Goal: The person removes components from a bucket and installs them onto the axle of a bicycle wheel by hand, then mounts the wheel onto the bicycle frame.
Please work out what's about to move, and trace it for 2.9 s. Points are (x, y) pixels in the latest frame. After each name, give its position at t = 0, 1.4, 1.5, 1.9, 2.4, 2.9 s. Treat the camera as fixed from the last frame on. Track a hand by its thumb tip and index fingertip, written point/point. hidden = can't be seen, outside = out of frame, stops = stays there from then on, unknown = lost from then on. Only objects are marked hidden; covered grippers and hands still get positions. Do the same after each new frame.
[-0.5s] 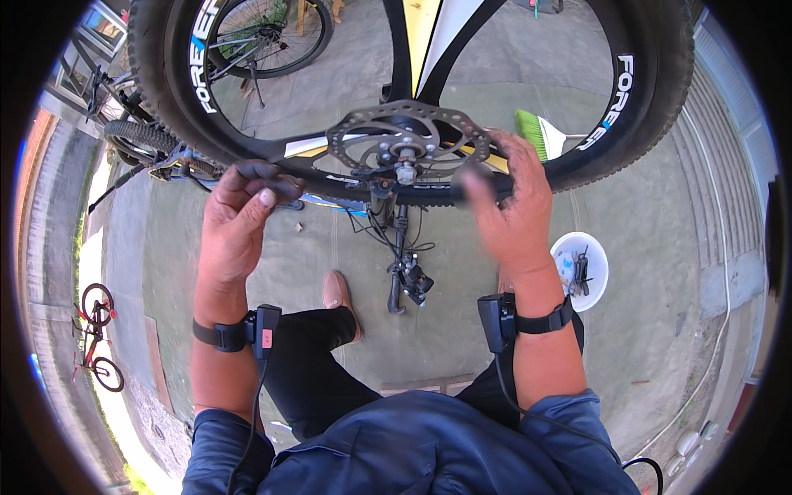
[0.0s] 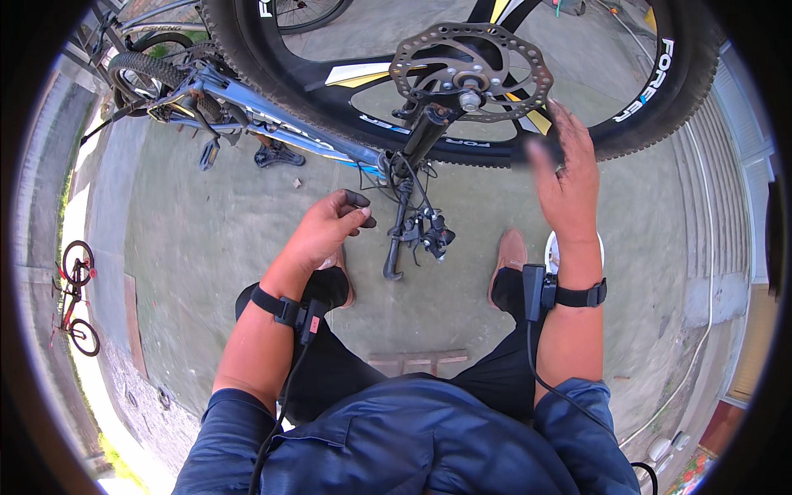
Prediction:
left hand: (366, 212)/(368, 206) (386, 228)/(383, 218) stops
right hand: (533, 142)/(551, 107) (494, 160)/(509, 131) stops

